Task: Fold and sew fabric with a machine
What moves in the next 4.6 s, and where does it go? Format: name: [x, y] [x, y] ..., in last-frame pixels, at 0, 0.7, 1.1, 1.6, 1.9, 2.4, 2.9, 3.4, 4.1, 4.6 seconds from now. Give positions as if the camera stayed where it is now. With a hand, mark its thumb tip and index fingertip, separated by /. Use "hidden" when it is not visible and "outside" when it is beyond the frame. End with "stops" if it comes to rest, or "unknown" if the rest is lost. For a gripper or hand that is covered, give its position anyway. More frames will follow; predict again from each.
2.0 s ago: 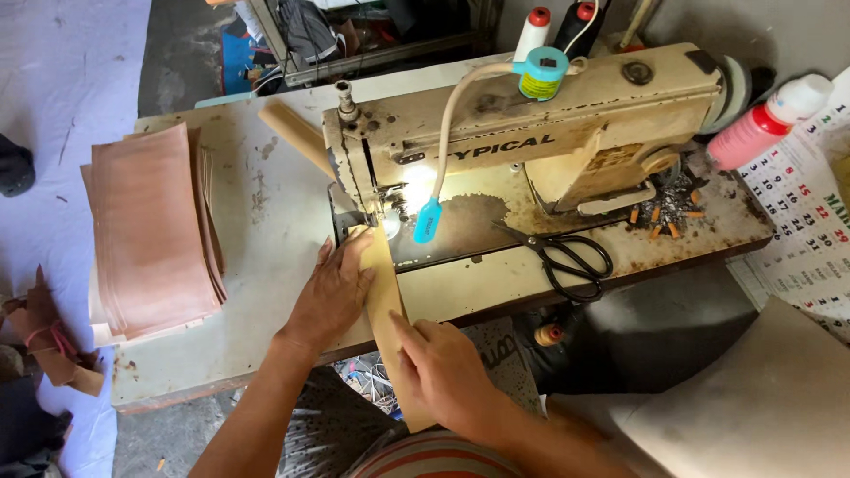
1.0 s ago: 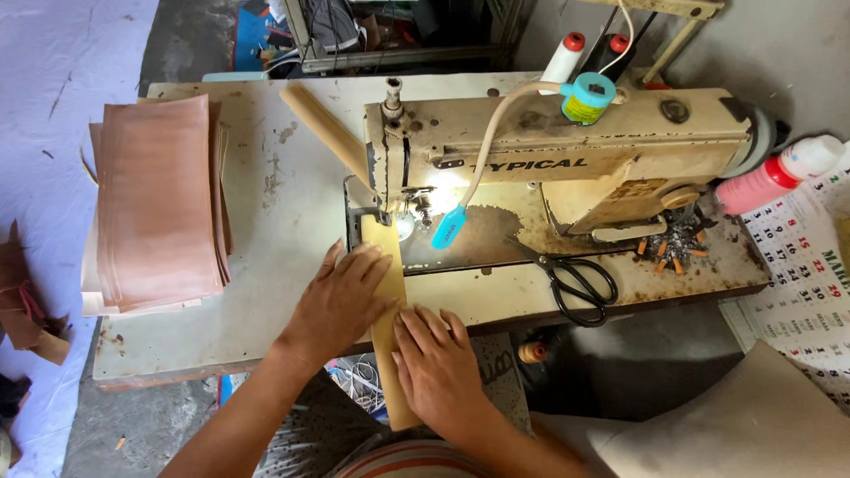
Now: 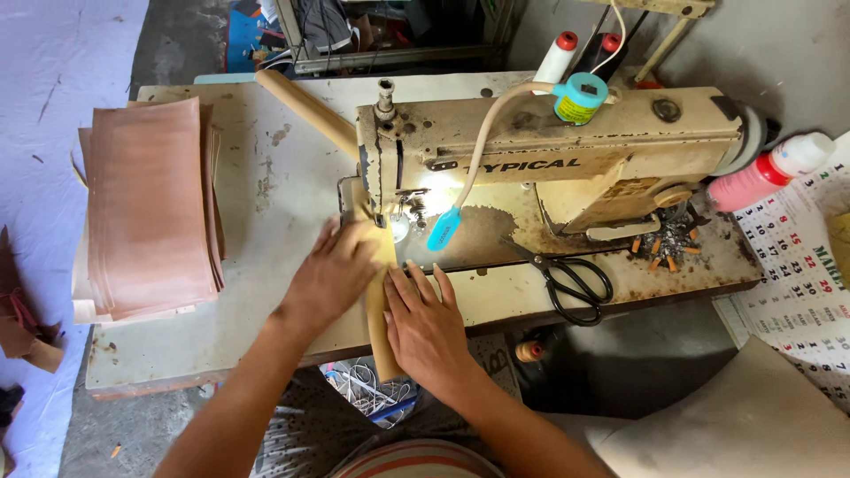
folded tan fabric strip: [377, 281] [382, 270] [384, 272] [382, 260] [378, 255] [375, 236] [370, 219] stops
left hand: [385, 267]/[375, 248] [364, 263]/[372, 243] [388, 295]/[385, 267] [391, 315]/[393, 276] [384, 313]/[393, 278] [378, 282]/[386, 254] [380, 264]/[385, 238] [399, 309]/[387, 281] [393, 298]/[390, 299] [395, 301]/[392, 302]
right hand: [388, 312]/[386, 278] [376, 325]/[365, 307] [397, 350]/[398, 318] [397, 355]/[397, 326] [391, 349]/[393, 323] [385, 324]/[385, 291] [382, 306]/[383, 272] [413, 316]/[403, 285] [396, 339]/[395, 307] [403, 334]/[404, 300]

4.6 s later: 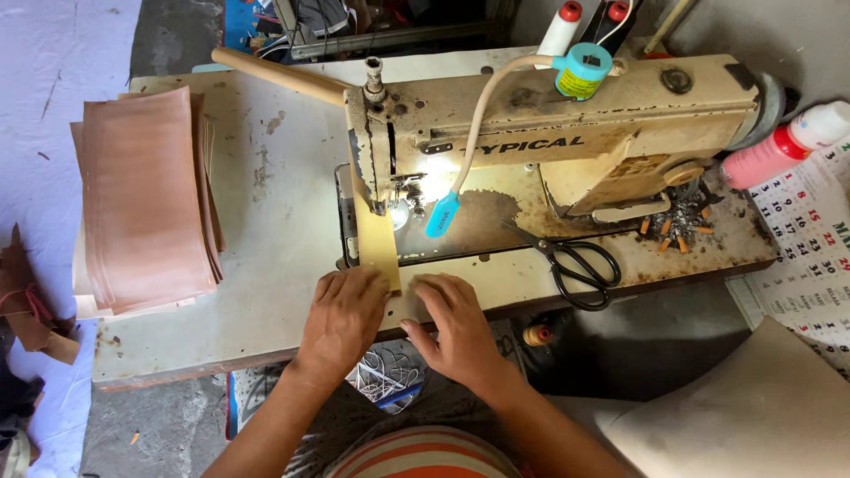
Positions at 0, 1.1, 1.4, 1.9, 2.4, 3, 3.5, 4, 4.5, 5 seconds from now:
folded tan fabric strip: [280, 76] [280, 76] [280, 76] [280, 76] [280, 76] [280, 76] [280, 76] [280, 76] [280, 76] [269, 54]
folded tan fabric strip: [367, 207] [358, 183] [355, 168] [351, 150] [348, 136] [345, 129] [327, 156] [303, 204] [286, 189] [299, 205]
left hand: [392, 289]/[388, 291] [377, 250]/[380, 241] [374, 238]/[377, 232] [365, 223]/[363, 223] [364, 213]/[362, 204] [364, 214]/[365, 206] [380, 251]/[364, 215] [393, 285]/[370, 230] [392, 269]/[369, 212] [284, 134]/[282, 131]
right hand: [400, 323]/[400, 288] [372, 316]/[385, 261] [374, 305]/[387, 256] [608, 168]/[608, 157] [743, 31]/[747, 68] [801, 78]/[790, 68] [789, 80]/[769, 66] [797, 79]/[775, 63] [766, 31]/[733, 64] [793, 49]/[788, 50]

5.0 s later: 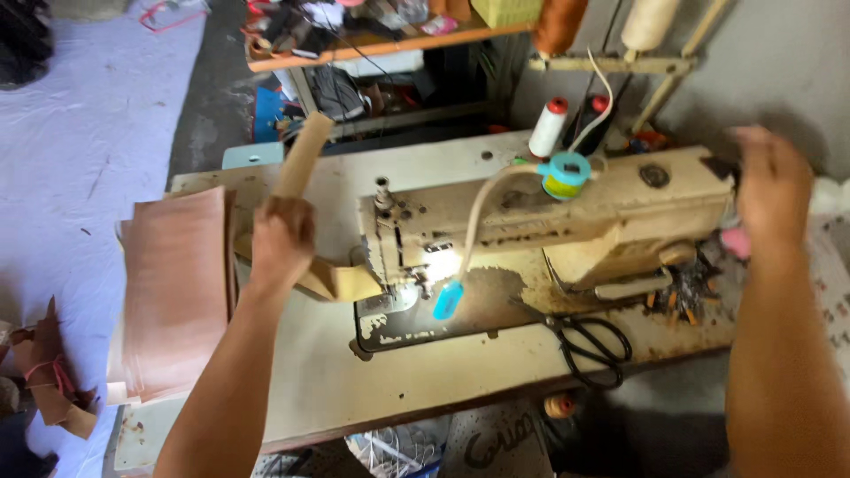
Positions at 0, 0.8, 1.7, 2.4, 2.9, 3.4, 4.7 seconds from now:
folded tan fabric strip: [297, 170] outside outside hidden hidden hidden hidden
folded tan fabric strip: [177, 292] [177, 292] [177, 292] [177, 292] [181, 293] [188, 324] [345, 356]
black scissors: [578, 340] [467, 382] [245, 413] [463, 362] [575, 336] stops
sewing machine handwheel: [737, 193] hidden hidden hidden hidden hidden [749, 207]
left hand: [307, 222]/[305, 219] outside/[3, 242] outside [48, 437]/[57, 437] [178, 382]/[113, 381] [156, 420]/[169, 410] [336, 376]/[327, 345]
right hand: [761, 138]/[758, 137] [486, 394]/[482, 367] [249, 408]/[264, 412] unknown

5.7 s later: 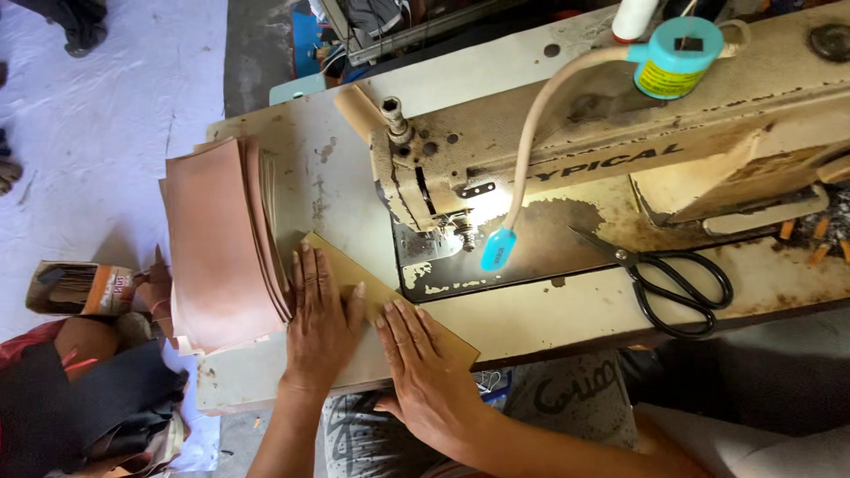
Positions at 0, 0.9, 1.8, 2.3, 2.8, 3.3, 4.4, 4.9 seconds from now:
folded tan fabric strip: [379, 300] [382, 311] [387, 367] [437, 360] [441, 356] [436, 360] [449, 371] [437, 367]
left hand: [360, 289]/[319, 252] [363, 291]/[316, 252] [361, 284]/[335, 262] [427, 263]/[407, 255] [448, 302]/[432, 276] [454, 312]/[436, 267] [455, 308]/[435, 264] [429, 292]/[420, 253]
right hand: [379, 407]/[379, 318] [426, 418]/[404, 346] [430, 477]/[416, 454] outside/[442, 451] [451, 468]/[446, 441] [449, 461]/[440, 432] [628, 290]/[698, 248] [436, 410]/[420, 372]

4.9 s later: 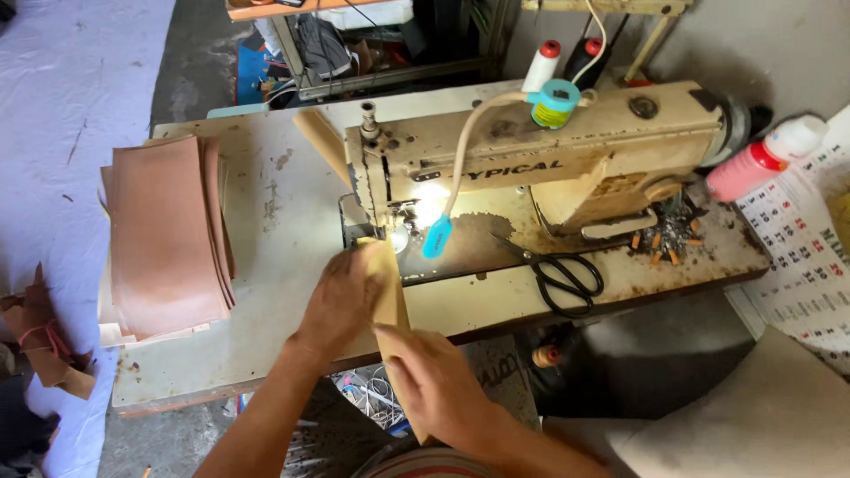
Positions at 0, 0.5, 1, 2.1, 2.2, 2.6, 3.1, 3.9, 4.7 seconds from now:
folded tan fabric strip: [390, 332] [392, 334] [392, 329] [376, 294] [376, 292] [378, 280] [378, 276] [383, 278] [377, 268]
left hand: [381, 278]/[375, 245] [385, 283]/[383, 264] [396, 317]/[390, 280] [379, 274]/[375, 253] [377, 270]/[374, 260] [382, 283]/[376, 269] [349, 287]/[366, 248] [386, 305]/[381, 277] [388, 314]/[382, 278]
right hand: [392, 360]/[379, 328] [406, 378]/[402, 335] [402, 373]/[398, 341] [382, 323]/[382, 291] [381, 320]/[381, 287] [383, 316]/[383, 285] [370, 327]/[362, 304] [396, 355]/[393, 329] [390, 350]/[386, 323]

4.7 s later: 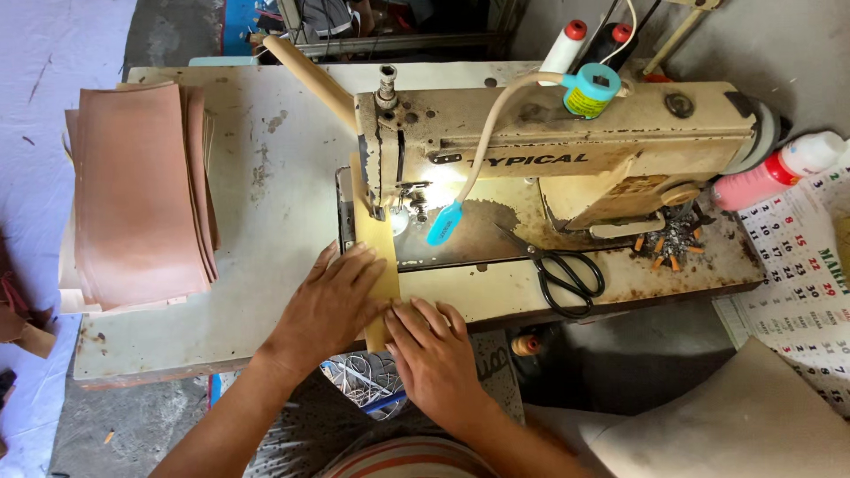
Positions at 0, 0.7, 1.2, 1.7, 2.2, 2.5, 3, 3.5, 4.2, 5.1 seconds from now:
folded tan fabric strip: [379, 252] [375, 230] [371, 217] [370, 215] [371, 213] [370, 211] [366, 211] [364, 206] [359, 164] [350, 150]
sewing machine handwheel: [761, 133] [761, 133] [761, 133] [761, 133] [761, 133] [761, 133] [761, 133] [761, 133] [763, 115] [750, 146]
left hand: [385, 302]/[382, 262] [383, 259]/[381, 227] [385, 295]/[377, 280] [360, 264]/[357, 266] [385, 283]/[383, 284] [383, 286]/[384, 287] [371, 278]/[381, 275] [374, 278]/[381, 272] [338, 250]/[378, 233] [384, 242]/[371, 231]
right hand: [388, 342]/[386, 313] [382, 306]/[381, 276] [390, 297]/[382, 264] [379, 330]/[388, 292] [382, 328]/[390, 293] [387, 332]/[391, 298] [388, 323]/[391, 287] [398, 318]/[404, 280] [741, 68]/[760, 71] [736, 71]/[729, 97]

